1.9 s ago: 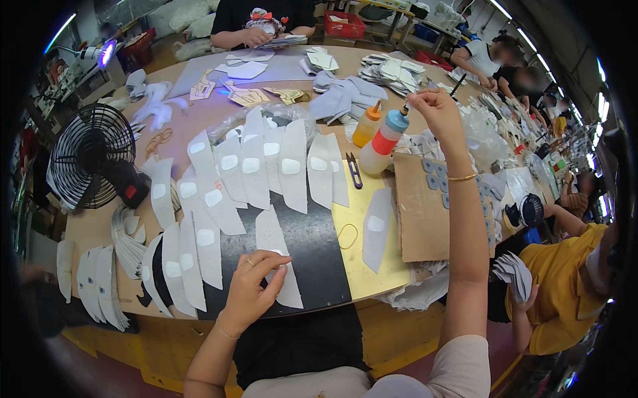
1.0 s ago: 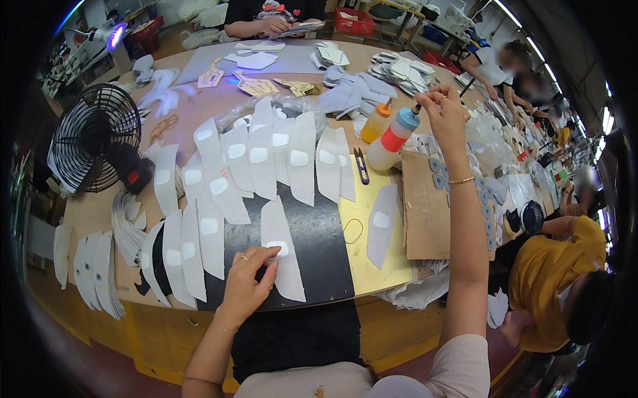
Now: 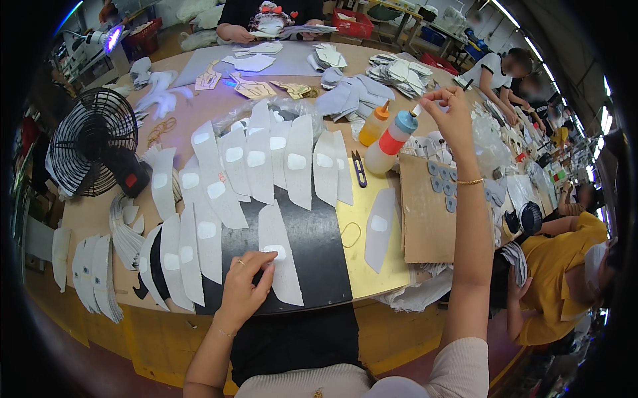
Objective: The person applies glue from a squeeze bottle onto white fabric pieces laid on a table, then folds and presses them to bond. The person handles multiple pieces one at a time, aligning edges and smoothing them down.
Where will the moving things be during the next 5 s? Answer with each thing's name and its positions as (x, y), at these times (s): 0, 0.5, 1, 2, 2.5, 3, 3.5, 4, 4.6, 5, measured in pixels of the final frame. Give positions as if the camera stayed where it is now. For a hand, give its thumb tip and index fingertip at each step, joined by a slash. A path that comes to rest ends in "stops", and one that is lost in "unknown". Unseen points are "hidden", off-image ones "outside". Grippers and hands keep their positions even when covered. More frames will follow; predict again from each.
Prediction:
white fabric piece with square patch: (278, 253) (278, 253) (278, 253) (278, 253) (276, 252) (268, 264) (279, 264) (274, 219) (260, 192) (260, 192)
left hand: (272, 269)/(274, 257) (268, 267)/(272, 257) (268, 269)/(271, 259) (266, 268)/(269, 259) (311, 309)/(311, 291) (270, 311)/(271, 294) (250, 277)/(245, 257) (240, 233)/(237, 219) (137, 220)/(129, 215) (168, 169)/(167, 179)
right hand: (423, 101)/(426, 98) (423, 118)/(424, 107) (418, 112)/(422, 105) (414, 110)/(421, 98) (338, 257)/(332, 247) (301, 256)/(284, 241) (306, 270)/(310, 248) (309, 204)/(305, 192) (294, 224)/(291, 207) (271, 260)/(264, 243)

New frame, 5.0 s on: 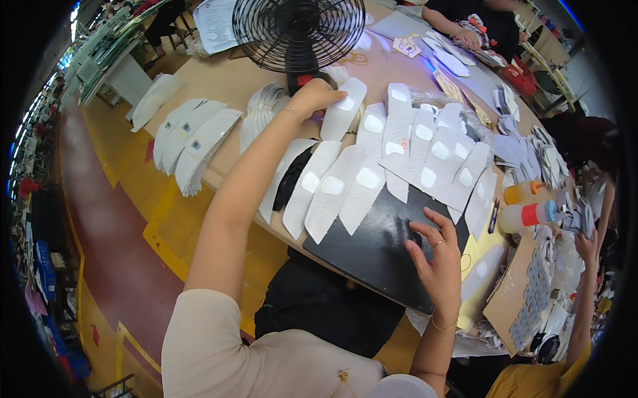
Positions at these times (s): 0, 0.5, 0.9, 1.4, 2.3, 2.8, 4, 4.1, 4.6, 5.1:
white fabric piece with square patch: (343, 106) (378, 117) (410, 229) (415, 218) stops
stack of cream fabric pieces: hidden hidden (354, 103) (349, 103) (340, 97) (345, 94) (414, 227) (420, 253) (428, 305) (420, 315)
left hand: (346, 97)/(337, 104) (389, 100)/(391, 95) (418, 207)/(423, 200) (357, 103)/(344, 80) (353, 108)/(348, 82) (348, 110)/(349, 96) (411, 242)/(422, 226) (413, 267)/(420, 254) (392, 333)/(410, 298) (384, 337)/(405, 307)
right hand: (411, 244)/(416, 227) (414, 238)/(424, 215) (434, 250)/(438, 238) (398, 152)/(399, 142) (341, 129)/(359, 115) (353, 123)/(363, 117) (389, 288)/(410, 266) (424, 283)/(441, 271) (430, 314)/(466, 298) (429, 317)/(450, 315)

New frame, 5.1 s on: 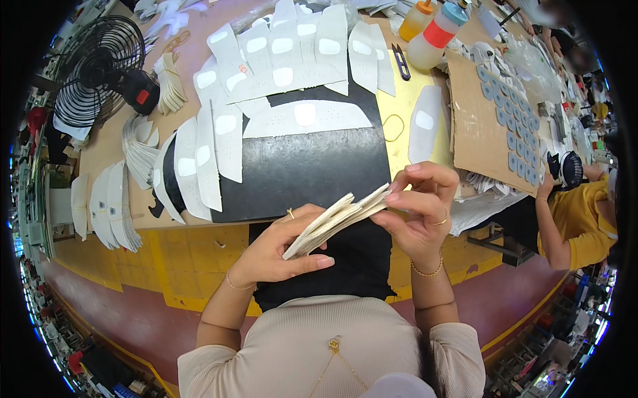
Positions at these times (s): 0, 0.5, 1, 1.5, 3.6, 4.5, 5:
stack of cream fabric pieces: (332, 223) (316, 204) (284, 195) (276, 192) (327, 259) (327, 257) (336, 259)
cream fabric piece: hidden (354, 218) (393, 261) (429, 205) (434, 182) stops
left hand: (333, 264)/(341, 217) (312, 248)/(337, 216) (295, 210)/(314, 203) (271, 195)/(302, 189) (318, 241)/(321, 213) (328, 252)/(333, 228) (339, 267)/(349, 243)
right hand: (366, 214)/(385, 199) (360, 223)/(386, 222) (412, 260)/(428, 241) (471, 202)/(475, 190) (336, 253)/(343, 241) (338, 249)/(345, 242) (364, 218)/(361, 213)

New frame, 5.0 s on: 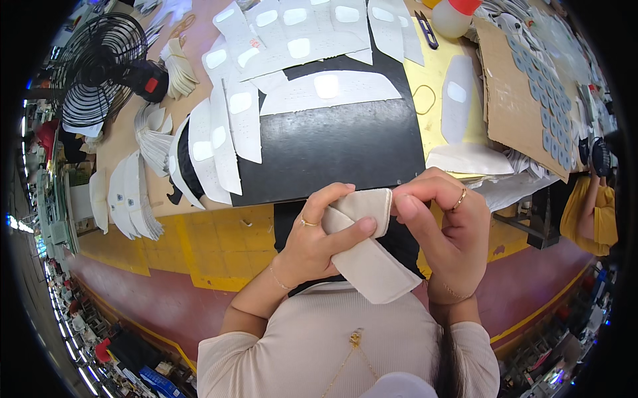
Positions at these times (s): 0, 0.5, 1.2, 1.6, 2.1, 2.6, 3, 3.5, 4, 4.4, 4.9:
stack of cream fabric pieces: (365, 246) (366, 245) (301, 173) (231, 174) (222, 176) (250, 188) (238, 194) (288, 193) (331, 208) (333, 211) (329, 223)
cream fabric piece: hidden hidden (347, 192) (335, 198) (307, 192) (334, 189) (329, 197) (341, 145) (346, 144) stops
left hand: (368, 251)/(379, 227) (366, 246)/(381, 223) (330, 189)/(329, 163) (270, 181)/(252, 153) (248, 175)/(239, 151) (268, 192)/(271, 157) (242, 203)/(258, 165) (275, 235)/(285, 169) (298, 250)/(332, 183) (311, 240)/(357, 201) (313, 240)/(347, 228)
right hand: (396, 202)/(393, 196) (395, 205)/(395, 199) (361, 205)/(366, 202) (460, 210)/(456, 211) (529, 203)/(530, 204) (511, 194)/(521, 196) (365, 213)/(344, 186) (352, 162)/(341, 121) (356, 195)/(354, 186) (356, 209)/(379, 188) (344, 228)/(356, 211)

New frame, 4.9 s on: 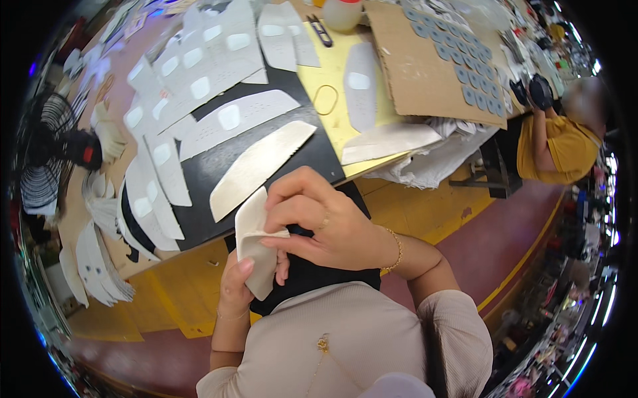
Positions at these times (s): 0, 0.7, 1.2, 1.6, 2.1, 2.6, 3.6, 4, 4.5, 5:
stack of cream fabric pieces: (256, 244) (267, 257) (276, 240) (281, 248) (225, 244) (183, 265) (217, 267) (216, 257) (234, 242) (247, 175)
cream fabric piece: hidden hidden hidden (299, 253) (301, 281) (392, 143) (378, 144) stops
clear plastic backing film: hidden hidden hidden hidden (255, 244) (235, 290) hidden hidden hidden hidden
left hand: (246, 263)/(283, 243) (272, 193)/(313, 201) (289, 229)/(314, 212) (296, 234)/(318, 222) (197, 210)/(222, 190) (126, 238)/(135, 211) (152, 243)/(183, 188) (225, 266)/(214, 253) (197, 248)/(188, 236) (238, 215)/(229, 200)
right hand: (269, 245)/(270, 227) (297, 213)/(283, 201) (310, 229)/(298, 231) (320, 234)/(310, 248) (376, 293)/(381, 283) (442, 145)/(447, 142) (462, 170)/(465, 165) (430, 174)/(436, 175) (314, 261)/(310, 226) (295, 138)/(314, 129)

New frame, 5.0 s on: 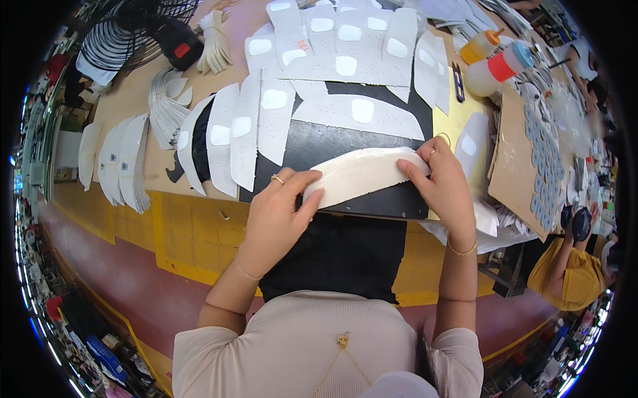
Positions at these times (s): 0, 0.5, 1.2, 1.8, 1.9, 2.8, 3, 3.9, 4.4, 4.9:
white fabric piece with square patch: (362, 112) (362, 112) (362, 112) (362, 112) (362, 112) (360, 140) (359, 151) (366, 172) stops
stack of cream fabric pieces: (364, 174) (378, 177) (285, 132) (167, 127) (166, 127) (166, 123) (166, 125) (165, 135) stops
cream fabric piece: (364, 176) (378, 178) hidden hidden hidden hidden hidden hidden hidden hidden
cream fabric piece: (484, 217) (484, 217) (484, 217) (484, 217) (484, 217) (484, 217) (484, 217) (471, 215) (381, 213) (365, 171)
left hand: (319, 199)/(316, 180) (355, 195)/(360, 158) (252, 156)/(254, 125) (166, 147)/(153, 141) (171, 145)/(154, 139) (169, 148)/(150, 141) (170, 150)/(153, 137) (358, 195)/(364, 163) (337, 240)/(342, 216) (317, 185)/(311, 201)
right hand: (405, 162)/(420, 163) (398, 182)/(409, 159) (429, 178)/(429, 168) (407, 172)/(410, 162) (411, 156)/(414, 142) (345, 198)/(352, 145) (347, 213)/(359, 166) (506, 238)/(510, 231) (451, 224)/(456, 218) (426, 179)/(426, 180)

